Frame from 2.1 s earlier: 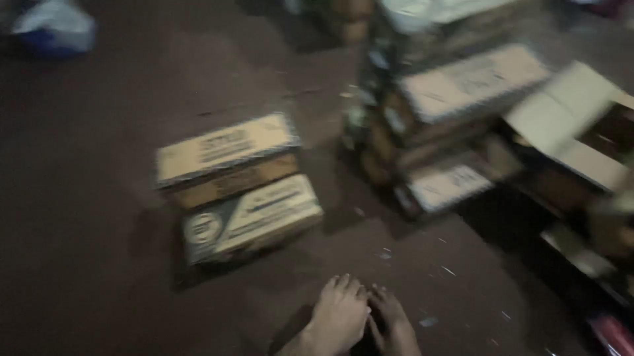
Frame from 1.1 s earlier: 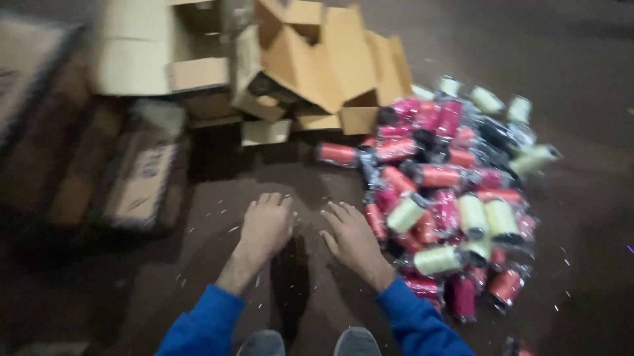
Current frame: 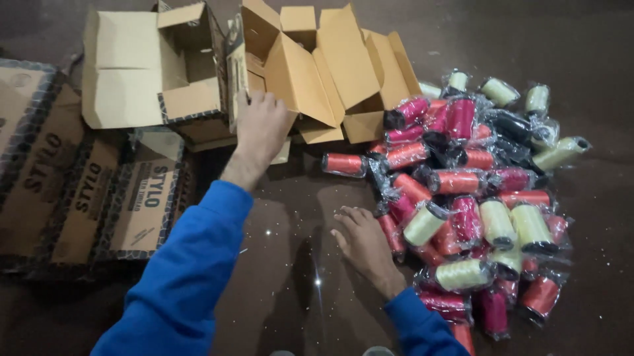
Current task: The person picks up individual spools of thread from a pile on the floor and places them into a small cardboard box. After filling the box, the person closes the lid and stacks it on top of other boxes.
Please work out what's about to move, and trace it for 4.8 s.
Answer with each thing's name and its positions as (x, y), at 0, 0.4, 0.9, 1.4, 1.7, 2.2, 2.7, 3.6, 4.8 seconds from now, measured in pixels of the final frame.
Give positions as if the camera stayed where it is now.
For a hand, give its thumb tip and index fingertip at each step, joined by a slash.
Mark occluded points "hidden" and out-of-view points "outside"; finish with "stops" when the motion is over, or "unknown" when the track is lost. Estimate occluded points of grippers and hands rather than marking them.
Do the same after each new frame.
small brown cardboard box: (275, 79) (299, 114) (315, 180) (322, 233) (303, 232) (294, 223) (296, 200) (290, 201) (290, 201)
pale yellow thread spool: (424, 224) (424, 224) (424, 224) (424, 224) (424, 224) (424, 224) (424, 224) (424, 224) (343, 211)
left hand: (281, 114)/(279, 110) (310, 184)/(316, 175) (355, 245)/(347, 253) (273, 214)/(278, 205) (248, 226)/(249, 214) (234, 221)/(222, 192) (236, 194)/(227, 166) (312, 240)/(297, 201) (351, 213)/(338, 213)
right hand: (334, 233)/(334, 217) (355, 181)/(366, 173) (374, 217)/(376, 201) (385, 216)/(377, 204) (357, 208)/(350, 195) (353, 198)/(357, 181) (352, 176)/(355, 165) (343, 227)/(346, 212) (365, 226)/(368, 210)

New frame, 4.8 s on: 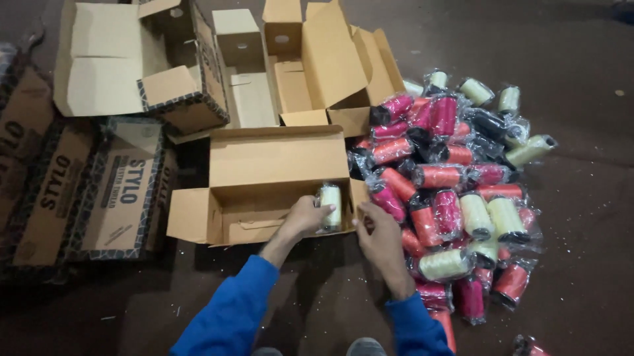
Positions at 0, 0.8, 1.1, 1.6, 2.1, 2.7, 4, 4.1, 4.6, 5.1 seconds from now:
pale yellow thread spool: (446, 264) (446, 264) (446, 264) (448, 261) (454, 267) (437, 255) (320, 208) stops
pale yellow thread spool: (475, 215) (475, 215) (475, 215) (475, 215) (475, 215) (479, 213) (388, 206) (389, 208) (357, 202) (314, 202)
pale yellow thread spool: (506, 219) (506, 219) (506, 219) (506, 219) (506, 219) (502, 214) (414, 208) (414, 209) (384, 203) (355, 202)
left hand: (339, 208)/(326, 208) (342, 206)/(326, 206) (339, 204)/(327, 210) (395, 233)/(394, 223) (447, 295)/(439, 246) (436, 274)/(425, 244) (322, 213)/(308, 209) (318, 211)/(305, 207) (316, 192)/(303, 195) (318, 193)/(305, 196)
right hand: (353, 222)/(357, 206) (353, 227)/(360, 212) (423, 258)/(444, 254) (421, 259)/(433, 255) (480, 242)/(494, 237) (486, 216)/(489, 221) (399, 213)/(404, 214) (400, 214)/(404, 214) (370, 209)/(374, 208) (340, 211)/(346, 201)

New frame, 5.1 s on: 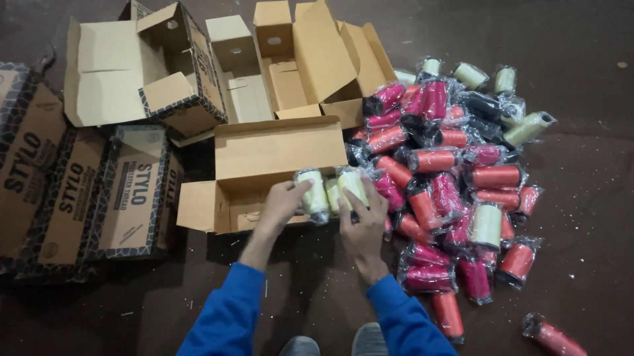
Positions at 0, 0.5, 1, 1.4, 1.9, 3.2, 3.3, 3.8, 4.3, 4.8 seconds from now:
pale yellow thread spool: (313, 193) (294, 198) (291, 199) (294, 203) (303, 202) hidden hidden (309, 200) stops
pale yellow thread spool: (352, 189) (353, 187) (353, 188) (350, 190) (348, 190) (289, 197) (287, 197) (283, 202) (288, 205) (293, 203)
left hand: (316, 183)/(305, 188) (290, 187)/(286, 197) (284, 188)/(281, 202) (296, 208)/(284, 199) (308, 204)/(294, 199) (294, 190)/(283, 197) (291, 192)/(282, 199) (282, 196)/(274, 198) (290, 210)/(281, 207) (296, 229)/(289, 202)
right hand: (337, 198)/(343, 188) (345, 199)/(346, 187) (345, 198)/(347, 186) (344, 200)/(346, 186) (341, 200)/(343, 188) (279, 226)/(288, 195) (277, 227)/(286, 196) (288, 230)/(300, 201) (299, 240)/(307, 206) (328, 235)/(312, 206)

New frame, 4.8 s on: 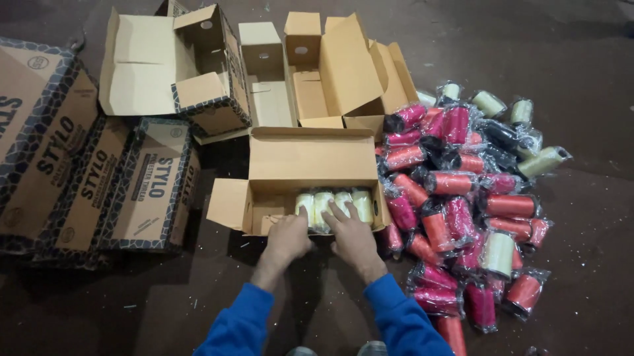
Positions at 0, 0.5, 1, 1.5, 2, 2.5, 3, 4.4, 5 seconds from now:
pale yellow thread spool: (498, 253) (498, 253) (498, 253) (498, 253) (499, 249) (451, 228) (339, 198) (286, 206) (282, 208)
left hand: (307, 236)/(302, 208) (298, 228)/(303, 210) (333, 239)/(327, 204) (383, 245)/(385, 229) (392, 265)/(395, 250) (406, 256)/(406, 245) (352, 207)/(332, 199) (286, 211)/(281, 209) (280, 211)/(274, 203)
right hand: (338, 245)/(324, 215) (336, 241)/(327, 216) (351, 240)/(353, 224) (455, 237)/(469, 226) (485, 243)/(508, 231) (444, 228)/(467, 213) (357, 203)/(354, 183) (322, 239)/(314, 214) (332, 244)/(334, 224)

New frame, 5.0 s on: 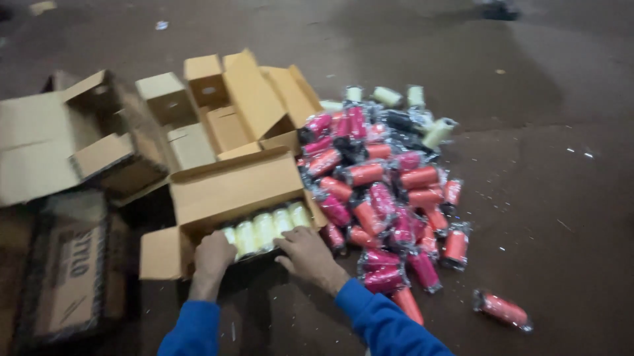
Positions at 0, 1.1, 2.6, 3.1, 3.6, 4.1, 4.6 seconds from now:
pale yellow thread spool: (439, 133) (439, 133) (433, 138) (374, 201) (367, 202) (368, 209) hidden
pale yellow thread spool: (421, 119) (421, 119) (409, 129) (351, 196) (347, 204) (352, 207) hidden
left hand: (227, 246)/(220, 240) (395, 150)/(391, 149) (414, 115)/(385, 105) (361, 193)/(343, 178) (348, 216)/(347, 191) (343, 202)/(362, 180) (378, 112)/(373, 114)
right hand: (279, 261)/(276, 242) (408, 143)/(406, 140) (431, 124)/(429, 126) (368, 186)/(366, 187) (358, 207)/(373, 188) (364, 201)/(376, 194) (388, 117)/(393, 126)

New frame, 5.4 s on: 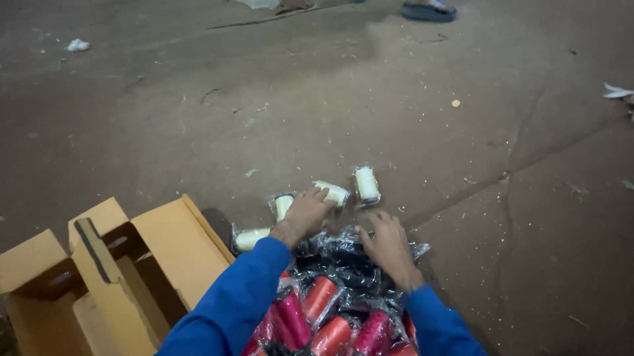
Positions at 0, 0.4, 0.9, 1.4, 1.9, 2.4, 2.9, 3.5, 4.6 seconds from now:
pale yellow thread spool: (332, 194) (331, 201) (322, 207) (302, 240) (340, 316) outside stops
pale yellow thread spool: (367, 184) (367, 184) (359, 191) (342, 248) (331, 287) (323, 338) stops
pale yellow thread spool: (284, 207) (284, 207) (284, 207) (284, 207) (284, 207) (285, 209) (279, 200) (284, 195) (344, 284)
left hand: (327, 225)/(336, 204) (328, 212)/(336, 193) (321, 215)/(322, 202) (305, 237)/(321, 231) (356, 342)/(346, 304) (369, 339)/(355, 318) (334, 335)/(307, 311) outside/(345, 319) (259, 233)/(259, 232)
right hand: (355, 230)/(365, 219) (352, 208)/(357, 196) (359, 207)/(364, 197) (368, 271)/(358, 252) (361, 287)/(354, 290) (278, 221)/(275, 211) (286, 211)/(287, 204) (287, 208)/(281, 201) (362, 298)/(358, 282)

